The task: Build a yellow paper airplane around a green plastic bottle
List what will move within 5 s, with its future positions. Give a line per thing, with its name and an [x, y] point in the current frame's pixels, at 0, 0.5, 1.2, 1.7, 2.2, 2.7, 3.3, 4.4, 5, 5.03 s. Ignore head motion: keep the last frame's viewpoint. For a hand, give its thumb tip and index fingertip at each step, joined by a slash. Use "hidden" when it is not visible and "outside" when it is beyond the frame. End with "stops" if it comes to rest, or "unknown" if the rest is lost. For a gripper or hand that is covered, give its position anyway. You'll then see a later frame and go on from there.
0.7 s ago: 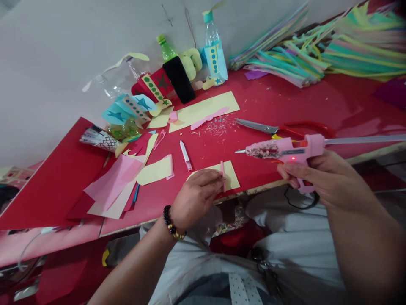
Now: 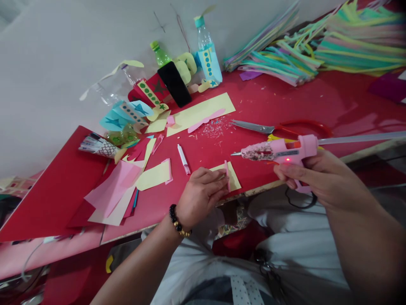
yellow paper wing with pink strip: [216, 176] [216, 178] [215, 178] [214, 178] [201, 183] stops

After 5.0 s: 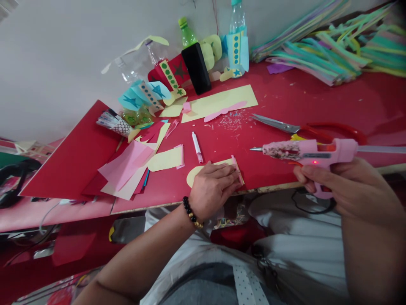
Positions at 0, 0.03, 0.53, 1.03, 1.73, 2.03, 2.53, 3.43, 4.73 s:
pink hot glue gun: [315, 156] [315, 156] [315, 156] [300, 144] [290, 143] stops
right hand: [302, 169]/[307, 179] [301, 169]/[307, 179] [300, 168]/[306, 179] [284, 152]/[294, 165] [296, 151]/[312, 139] [244, 185]/[247, 185] [245, 181]/[245, 185] [247, 182]/[249, 192] [248, 183]/[250, 191]

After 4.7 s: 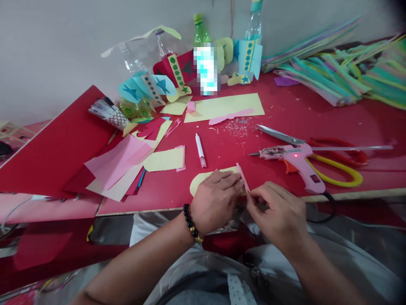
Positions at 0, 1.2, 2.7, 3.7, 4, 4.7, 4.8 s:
yellow paper wing with pink strip: [219, 180] [219, 180] [222, 180] [206, 190] [159, 154] [170, 161] [170, 161]
left hand: [240, 193]/[247, 185] [241, 195]/[250, 184] [243, 192]/[251, 181] [208, 192]/[219, 183] [161, 160]/[172, 150] [166, 166]/[181, 159] [166, 166]/[182, 159]
right hand: [253, 194]/[255, 202] [252, 200]/[245, 193] [254, 197]/[247, 193] [276, 205]/[267, 199] [274, 203]/[266, 198] [267, 201]/[263, 193] [267, 203]/[263, 195]

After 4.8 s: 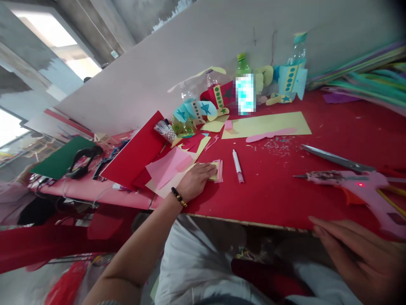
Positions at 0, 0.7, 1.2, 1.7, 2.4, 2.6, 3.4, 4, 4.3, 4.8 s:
pink hot glue gun: [360, 186] [360, 186] [360, 186] [360, 186] [359, 191] [382, 195] [397, 191] [378, 187] [361, 180] [374, 181]
left hand: [205, 176]/[219, 171] [202, 177]/[211, 169] [209, 182]/[205, 157] [206, 181]/[203, 157] [203, 196]/[203, 202] [208, 198]/[206, 206] [206, 148]/[206, 150] [236, 144]/[235, 139] stops
right hand: [320, 234]/[314, 222] [322, 233]/[313, 222] [317, 227]/[309, 218] [392, 238]/[392, 220] [368, 214]/[375, 205] [368, 216]/[377, 220] [351, 202]/[364, 217] [342, 201]/[359, 211] [337, 198]/[351, 209] [350, 197]/[371, 204]

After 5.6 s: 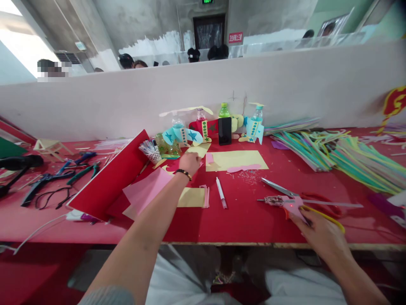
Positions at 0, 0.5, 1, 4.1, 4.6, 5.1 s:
long yellow paper sheet: [236, 160] [236, 160] [236, 160] hidden [245, 139] [258, 153]
green plastic bottle: [167, 147] [167, 150] [168, 146] hidden hidden [299, 269]
left hand: [201, 161]/[197, 158] [184, 151]/[177, 145] [170, 144]/[168, 143] unknown
right hand: [292, 214]/[297, 213] [296, 216]/[300, 213] [310, 223]/[312, 213] unknown

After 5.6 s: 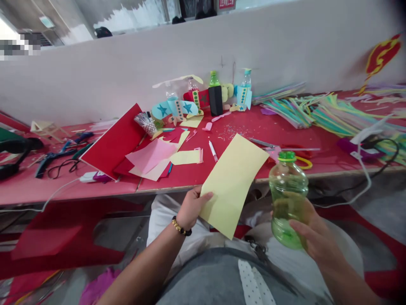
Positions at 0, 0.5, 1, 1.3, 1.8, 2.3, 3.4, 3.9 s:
long yellow paper sheet: [233, 184] [223, 196] [220, 200] [208, 197] [209, 193] [206, 178] [217, 172] [223, 163]
green plastic bottle: [289, 202] [247, 208] [239, 212] [233, 205] [231, 198] [257, 185] [206, 176] [218, 174]
left hand: [217, 193]/[216, 190] [213, 203]/[213, 202] [200, 210]/[204, 207] [195, 239]/[206, 208] [189, 211]/[195, 203] [193, 204]/[205, 194] [208, 195]/[208, 194] [216, 175]/[215, 175]
right hand: [289, 217]/[286, 197] [253, 219]/[244, 200] [244, 221]/[235, 203] [236, 213]/[228, 200] [235, 209]/[232, 194] [260, 205]/[256, 185] [212, 188]/[215, 172] [228, 163]/[222, 168]

